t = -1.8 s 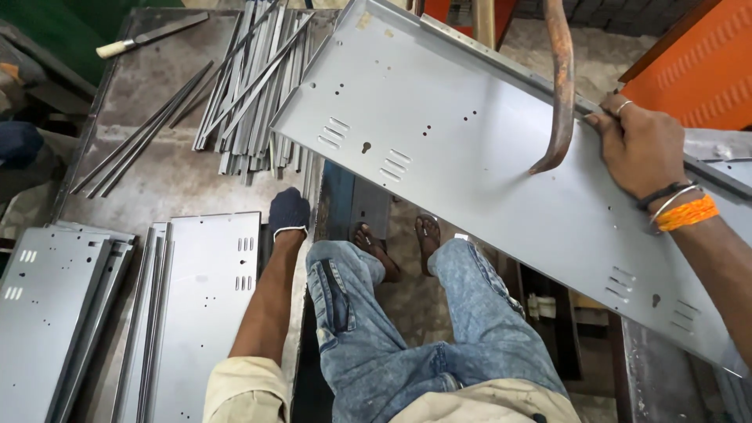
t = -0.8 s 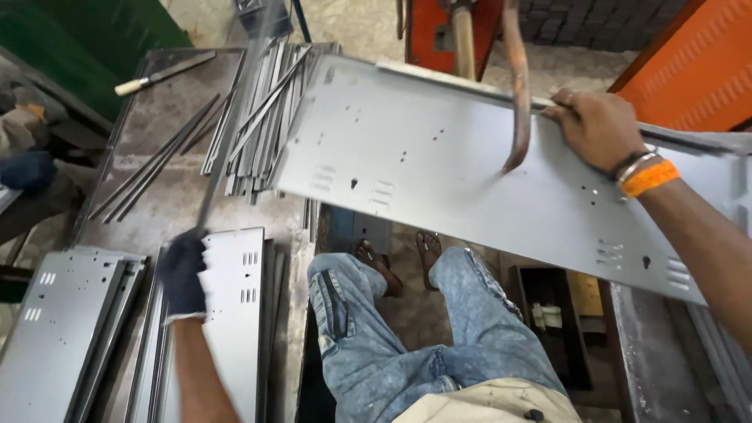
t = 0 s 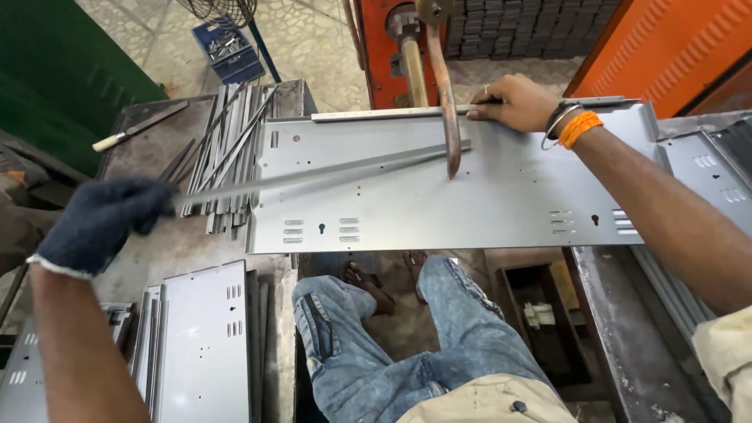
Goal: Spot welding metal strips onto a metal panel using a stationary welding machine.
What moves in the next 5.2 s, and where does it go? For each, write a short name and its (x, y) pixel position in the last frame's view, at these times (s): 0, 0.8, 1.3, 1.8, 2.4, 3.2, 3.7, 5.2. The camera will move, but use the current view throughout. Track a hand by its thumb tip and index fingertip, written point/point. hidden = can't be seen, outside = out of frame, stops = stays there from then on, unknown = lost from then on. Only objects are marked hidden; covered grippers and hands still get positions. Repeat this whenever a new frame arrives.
thin grey metal strip: (311, 176) (252, 154) (306, 155) (274, 162) (274, 165) (233, 133) (243, 168) (448, 114)
left hand: (163, 206)/(173, 200) (84, 119)/(95, 121) (151, 126)/(166, 129) (118, 140)/(127, 136) (121, 141)/(130, 138) (229, 112)/(250, 113) (278, 165)/(278, 159) (305, 103)/(305, 86)
right hand: (472, 113)/(475, 105) (470, 117)/(473, 109) (469, 116)/(475, 110) (470, 114)/(475, 106) (469, 113)/(478, 108) (471, 110)/(475, 104) (472, 109)/(477, 103) (477, 117)/(461, 100)

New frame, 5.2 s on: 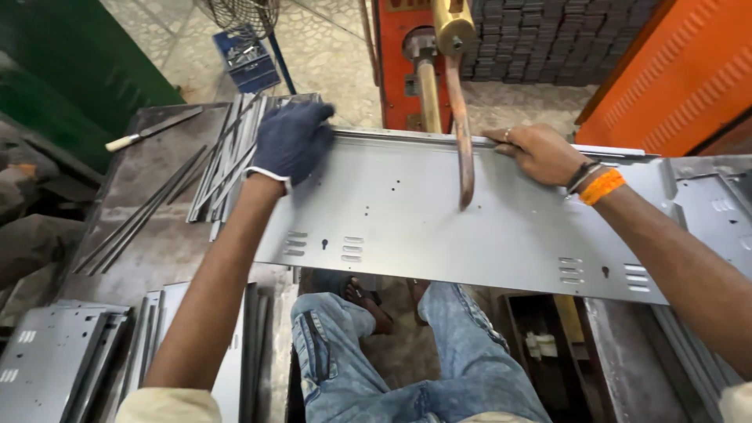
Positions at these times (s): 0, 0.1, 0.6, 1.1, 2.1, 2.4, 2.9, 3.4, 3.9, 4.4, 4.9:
grey vented metal panel: (464, 211) (464, 212) (467, 216) (471, 216) (467, 215) (476, 233) (493, 264) (500, 263) (549, 258) (584, 262) (628, 253)
long flat metal bar: (484, 141) (483, 141) (474, 144) (465, 143) (461, 143) (471, 156) (492, 186) (497, 186) (551, 177) (586, 180) (625, 163)
thin grey metal strip: (470, 143) (471, 145) (472, 150) (464, 149) (461, 149) (471, 162) (491, 191) (497, 191) (551, 184) (586, 187) (625, 170)
left hand: (328, 126)/(329, 109) (315, 138)/(318, 128) (324, 164)/(304, 171) (292, 130)/(300, 129) (315, 164)/(312, 157) (323, 173)/(309, 165) (340, 204)/(338, 196) (347, 203)/(343, 199) (393, 198)/(384, 197) (428, 194)/(428, 166) (430, 172)/(430, 139)
right hand: (499, 147)/(483, 129) (504, 150)/(481, 127) (486, 148)/(485, 142) (489, 148)/(469, 134) (477, 145)/(486, 145) (480, 158)/(500, 160) (497, 188)/(515, 188) (504, 193)/(516, 188) (542, 184)/(560, 177) (569, 181)/(591, 176) (609, 185)/(626, 173)

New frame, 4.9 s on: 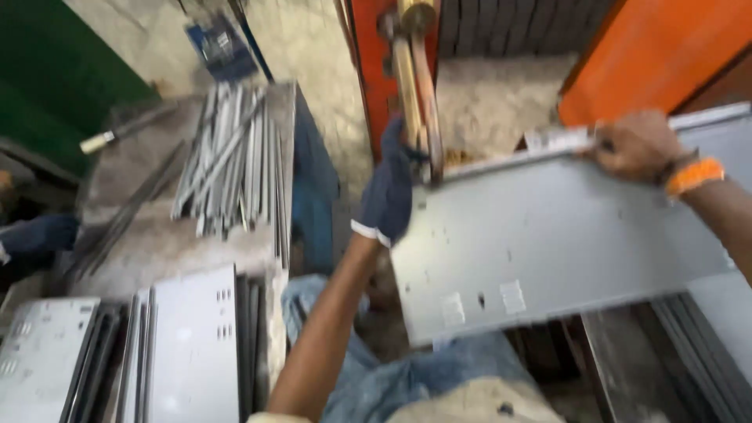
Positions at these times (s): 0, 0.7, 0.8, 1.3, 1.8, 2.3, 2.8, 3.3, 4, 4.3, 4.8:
grey vented metal panel: (599, 229) (399, 267) (390, 264) (377, 261) (386, 260) (342, 274) (343, 278) (308, 300) (332, 300) (376, 345) (408, 362)
long flat metal bar: (593, 141) (407, 180) (395, 177) (383, 181) (397, 187) (347, 190) (347, 192) (296, 209) (317, 216) (358, 254) (377, 274)
thin grey metal strip: (593, 148) (407, 187) (395, 184) (383, 188) (397, 194) (347, 196) (346, 199) (296, 216) (316, 223) (357, 260) (376, 278)
left hand: (402, 160)/(402, 127) (263, 216)/(254, 210) (256, 210)/(248, 208) (401, 184)/(395, 182) (414, 196)/(413, 177) (373, 193)/(364, 192) (366, 197)/(353, 200) (319, 213)/(314, 205) (327, 221)/(316, 221) (367, 258)/(355, 259) (396, 291)/(378, 276)
right hand: (582, 163)/(598, 151) (493, 164)/(504, 159) (481, 168)/(494, 164) (472, 171)/(486, 168) (486, 172)/(493, 170) (474, 177)/(472, 165) (479, 179)/(470, 166) (474, 186)/(464, 175) (478, 179)/(456, 163) (481, 241)/(471, 216) (485, 284)/(482, 251)

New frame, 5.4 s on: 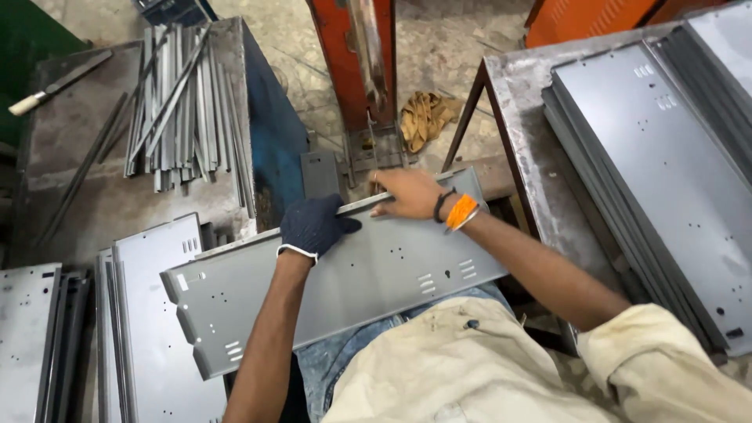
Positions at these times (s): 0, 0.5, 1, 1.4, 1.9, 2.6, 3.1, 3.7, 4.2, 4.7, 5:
grey vented metal panel: (343, 273) (286, 292) (150, 385) (141, 389) (136, 315) stops
grey vented metal panel: (670, 176) (670, 176) (670, 176) (670, 176) (670, 176) (670, 176) (670, 176) outside outside outside (709, 150)
long flat metal bar: (341, 210) (478, 200) (300, 217) (342, 238) (510, 218) (653, 219) (665, 211) (670, 203) (720, 173) (609, 179) (640, 141)
left hand: (357, 226)/(336, 211) (287, 230)/(281, 231) (94, 358)/(99, 359) (211, 281)/(206, 276) (488, 215)/(491, 209) (534, 191)/(539, 193) (580, 218)/(579, 215) (610, 259)/(648, 237) (618, 251)/(654, 236) (607, 197)/(624, 208) (577, 215)/(578, 211)
right hand: (375, 213)/(377, 184) (508, 210)/(521, 211) (373, 231)/(377, 236) (385, 244)/(389, 243) (499, 230)/(512, 227) (633, 209)/(635, 202) (642, 203)/(642, 196) (646, 198)/(652, 175) (711, 174)/(716, 144) (607, 186)/(610, 174) (640, 154)/(627, 148)

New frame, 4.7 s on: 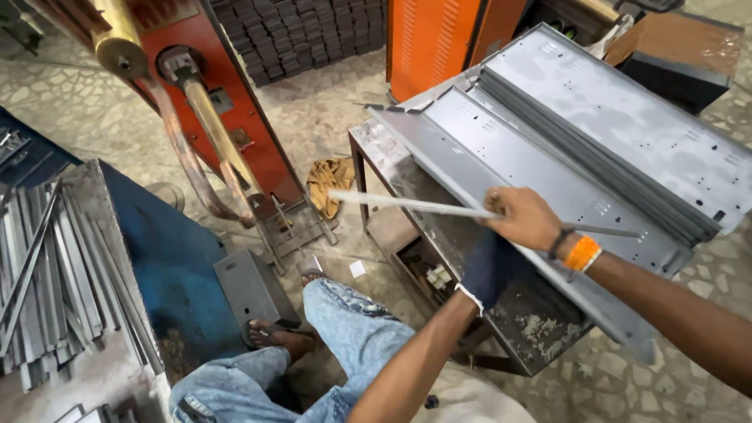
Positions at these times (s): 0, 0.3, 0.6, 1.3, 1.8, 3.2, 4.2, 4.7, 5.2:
grey vented metal panel: (511, 223) (492, 236) (429, 211) (255, 267) (242, 237) (264, 226) (277, 225) (276, 233) (261, 242)
long flat metal bar: (488, 214) (495, 175) (489, 171) (370, 177) (257, 172) (259, 150) (248, 151) (238, 161) (221, 168)
thin grey metal strip: hidden hidden hidden hidden hidden (149, 366) (54, 348) (160, 252) (221, 192)
left hand: (497, 224)/(516, 227) (478, 252)/(479, 245) (389, 231)/(397, 222) (195, 286)/(214, 266) (121, 306)/(70, 236) (140, 351)/(145, 356) outside outside (49, 280)/(16, 276)
right hand: (488, 221)/(487, 208) (500, 187)/(489, 184) (478, 179)/(478, 161) (383, 170)/(381, 176) (255, 178)/(259, 164) (267, 156)/(285, 149) (246, 152)/(253, 141) (236, 163)/(243, 152) (245, 169)/(240, 153)

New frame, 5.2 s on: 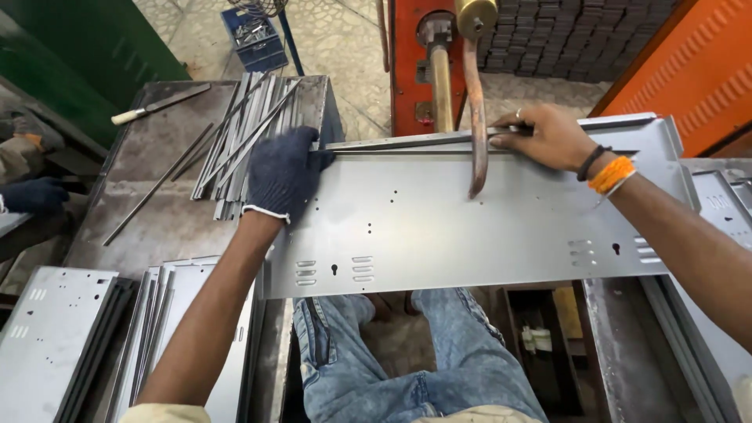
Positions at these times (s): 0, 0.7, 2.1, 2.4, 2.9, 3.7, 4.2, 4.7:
thin grey metal strip: (476, 153) (486, 143) (477, 145) (478, 145) (475, 144) (480, 153) (553, 122) (558, 75)
left hand: (331, 154)/(315, 140) (342, 157)/(322, 159) (303, 163)/(310, 155) (310, 165)/(308, 156) (313, 166)/(331, 141) (319, 163)/(326, 145) (320, 158)/(320, 150) (319, 159)/(320, 149)
right hand: (497, 142)/(496, 126) (499, 140)/(498, 129) (503, 138)/(496, 128) (502, 138)/(499, 128) (495, 138)/(493, 127) (490, 158)/(501, 145) (540, 120)/(554, 116) (554, 64)/(568, 44)

